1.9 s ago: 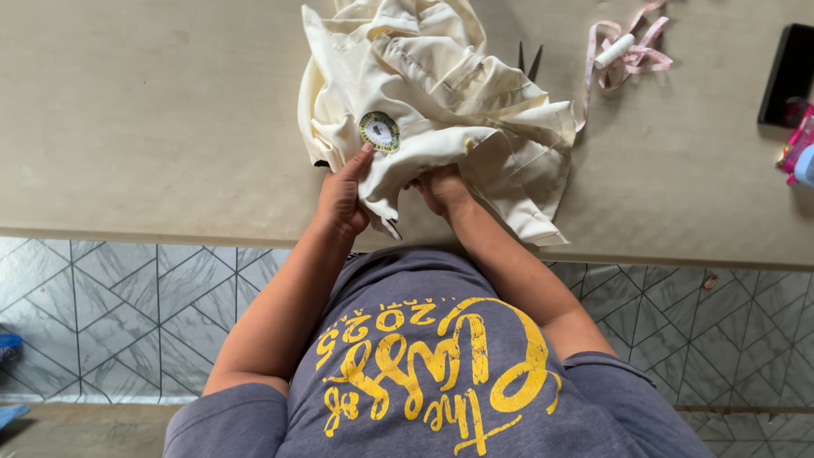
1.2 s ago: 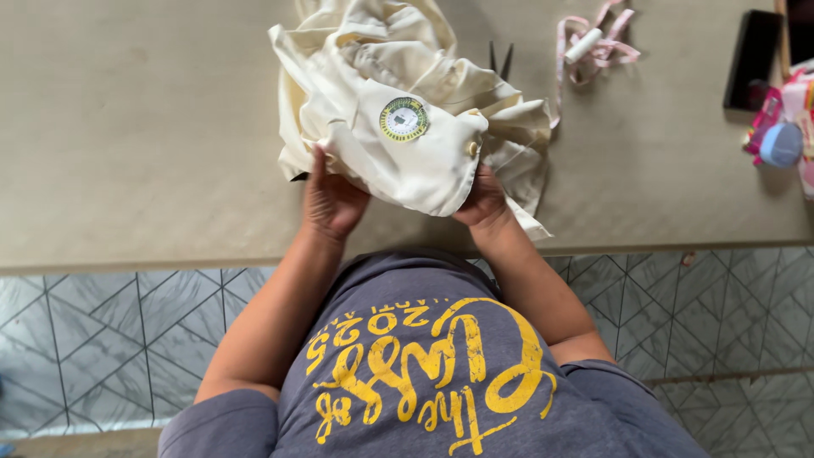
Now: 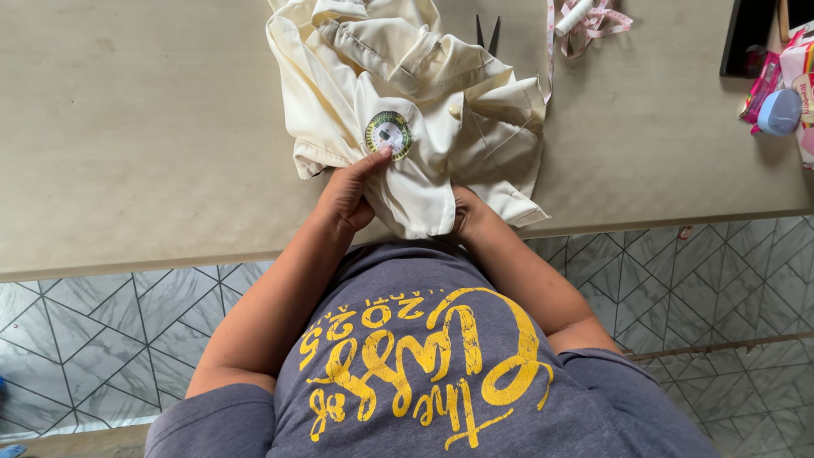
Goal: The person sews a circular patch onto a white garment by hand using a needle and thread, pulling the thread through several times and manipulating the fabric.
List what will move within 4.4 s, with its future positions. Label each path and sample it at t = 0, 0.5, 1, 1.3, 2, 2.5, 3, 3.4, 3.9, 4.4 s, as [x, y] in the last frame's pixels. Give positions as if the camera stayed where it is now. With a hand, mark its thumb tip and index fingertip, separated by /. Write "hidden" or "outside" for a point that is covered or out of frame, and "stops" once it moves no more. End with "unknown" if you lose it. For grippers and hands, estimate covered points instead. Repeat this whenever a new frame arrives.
needle with white thread: hidden hidden hidden hidden hidden hidden hidden hidden [400, 147] [438, 111]
left hand: [387, 151]/[396, 143] [386, 154]/[383, 136] [388, 155]/[381, 136] [388, 156]/[382, 135] [388, 157]/[382, 136] [387, 157]/[382, 137] [389, 160]/[383, 139] [393, 158]/[383, 135] [396, 149]/[390, 130] [394, 147]/[386, 125]
right hand: [421, 182]/[400, 180] [430, 157]/[403, 148] [438, 148]/[408, 139] [441, 146]/[410, 138] [438, 146]/[406, 140] [430, 156]/[408, 146] [423, 160]/[410, 147] [428, 158]/[425, 142] [406, 154]/[411, 141] [449, 115]/[449, 104]

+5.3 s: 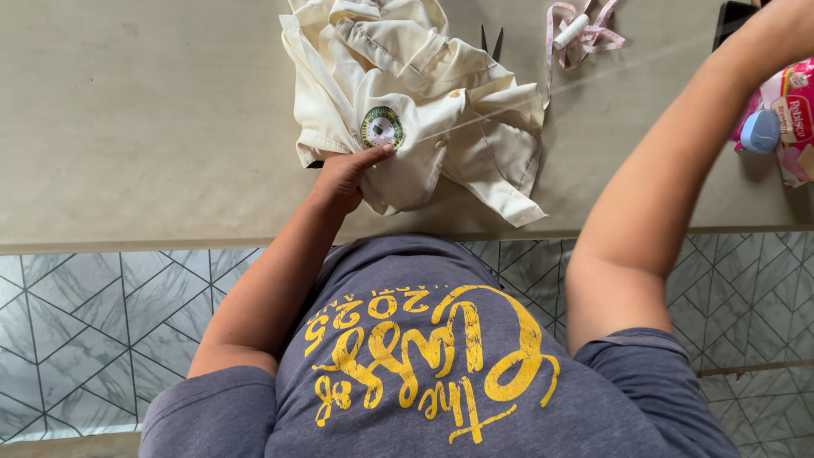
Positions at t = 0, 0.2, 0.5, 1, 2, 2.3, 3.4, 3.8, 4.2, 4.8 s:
needle with white thread: [598, 76] [529, 101] [404, 146] [450, 32] [412, 157] stops
right hand: outside [561, 34]/[571, 22] [411, 148]/[409, 137] [453, 47]/[455, 31] [422, 167]/[417, 160] [422, 168]/[416, 158] [421, 162]/[414, 156] [418, 161]/[414, 158] stops

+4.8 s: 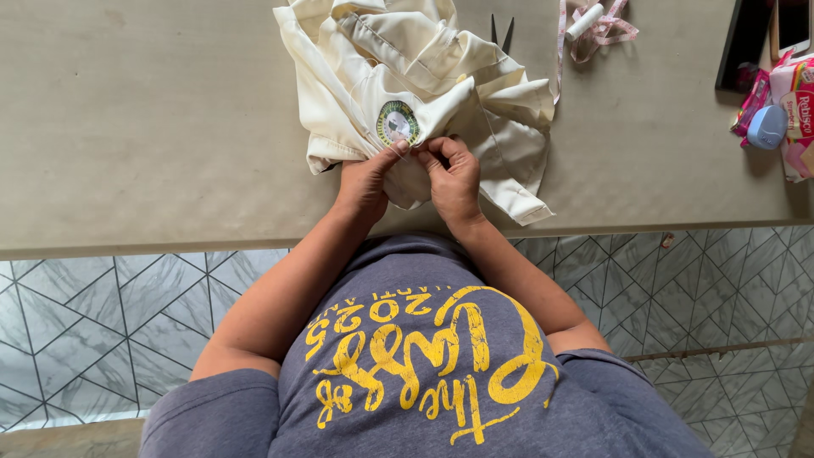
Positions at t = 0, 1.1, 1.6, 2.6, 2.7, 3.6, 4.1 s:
cream garment with round patch: [415, 97] [406, 90] [412, 82] stops
needle with white thread: [413, 148] [417, 110] [644, 31] [433, 92] [416, 107] [426, 154] [416, 175]
left hand: [402, 146]/[390, 125] [403, 144]/[388, 118] [398, 123]/[383, 101] [400, 133]/[387, 112] [400, 136]/[389, 115] [397, 120]/[395, 110] [398, 117]/[387, 106]
right hand: [418, 153]/[418, 152] [414, 103]/[424, 97] outside [450, 108]/[442, 90] [433, 114]/[420, 98] [439, 156]/[437, 150] [430, 188]/[426, 188]

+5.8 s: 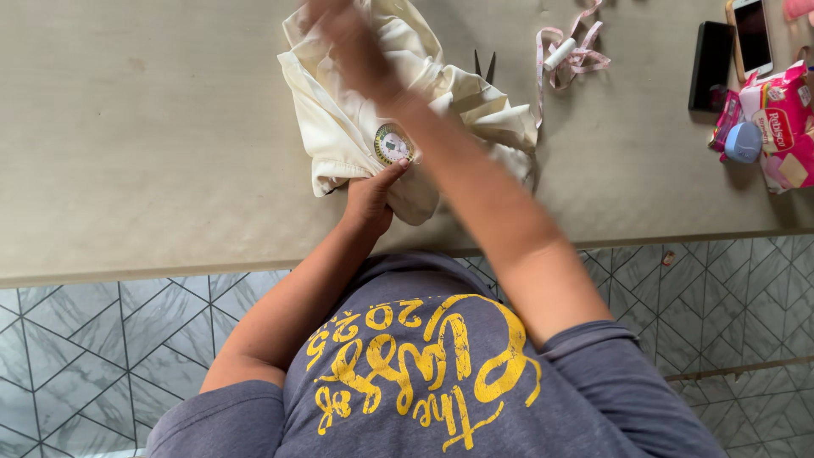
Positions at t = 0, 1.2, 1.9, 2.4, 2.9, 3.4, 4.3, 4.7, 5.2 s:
cream garment with round patch: [404, 112] [395, 108] [392, 108] stops
left hand: [402, 164]/[390, 143] [386, 152]/[378, 135] [382, 149]/[376, 133] [382, 150]/[377, 134] [379, 150]/[374, 134] [382, 155]/[376, 137] [384, 155]/[380, 138] [388, 158]/[379, 142] [379, 151]/[371, 132]

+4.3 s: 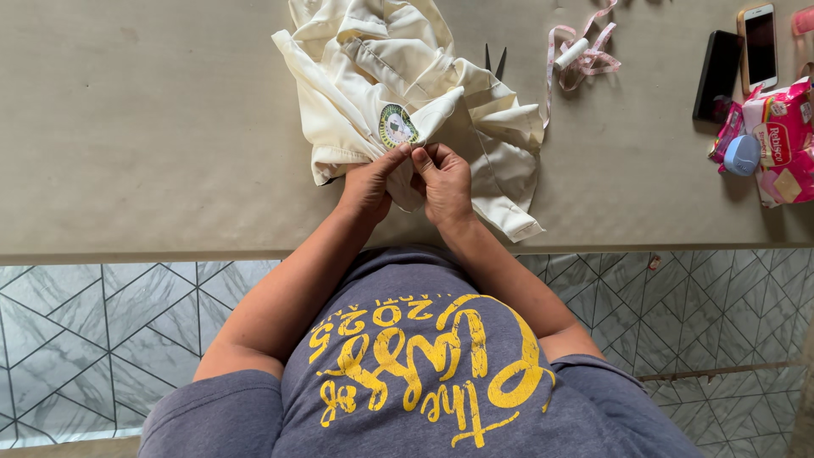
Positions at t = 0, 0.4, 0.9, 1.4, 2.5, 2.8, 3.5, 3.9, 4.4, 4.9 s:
needle with white thread: [412, 145] [416, 141] [410, 145] [420, 129] [594, 130] [504, 98] [411, 135] [410, 144] [404, 160] [408, 162]
left hand: [403, 147]/[398, 130] [405, 151]/[396, 133] [397, 143]/[388, 123] [404, 149]/[389, 124] [386, 125]/[381, 116] [388, 124]/[383, 114] [390, 128]/[384, 117] stops
right hand: [420, 149]/[416, 155] [424, 141]/[428, 145] [415, 148]/[430, 139] [426, 131]/[435, 122] [737, 112]/[729, 111] [522, 106]/[530, 91] [413, 146]/[417, 141] [417, 146]/[419, 148] [408, 172]/[408, 175] [414, 174]/[413, 177]

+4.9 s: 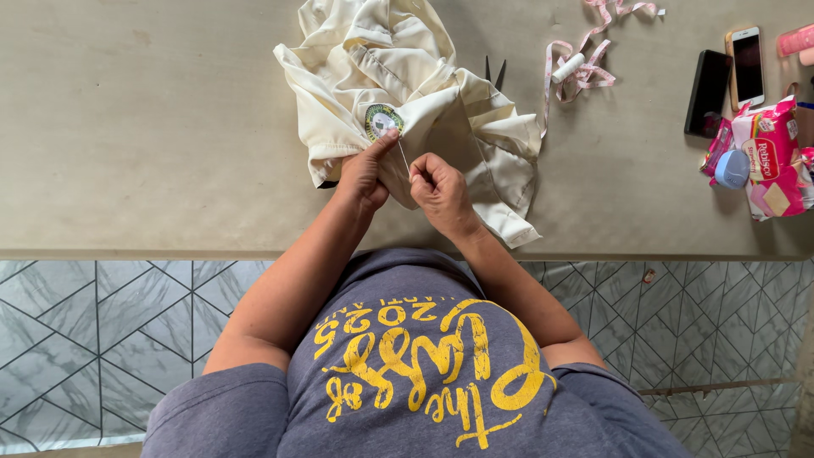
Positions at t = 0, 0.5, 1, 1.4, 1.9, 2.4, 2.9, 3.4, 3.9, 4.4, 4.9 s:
cream garment with round patch: [406, 107] [406, 106] [404, 106] [401, 106] [406, 114] [410, 117] [412, 115] [417, 114] [422, 113] [428, 117] [438, 119]
needle with white thread: [407, 165] [405, 167] hidden hidden hidden hidden hidden hidden [450, 151] [456, 150] [498, 152]
left hand: [393, 133]/[385, 126] [390, 131]/[389, 127] [394, 139]/[392, 131] [348, 137]/[362, 131] [349, 171]/[365, 162] [393, 166]/[406, 164] [412, 165]/[421, 154] [426, 163]/[426, 147] [430, 174]/[432, 150] [434, 176]/[436, 154] [439, 160]/[444, 156]
right hand: [413, 177]/[413, 180] [415, 185]/[414, 186] [441, 123]/[446, 126] [499, 102]/[502, 97] [513, 96]/[506, 94] [509, 92]/[502, 95] [502, 95]/[496, 98] [491, 112]/[500, 104] [454, 161]/[457, 149] [460, 153]/[463, 151] [490, 152]/[494, 149]

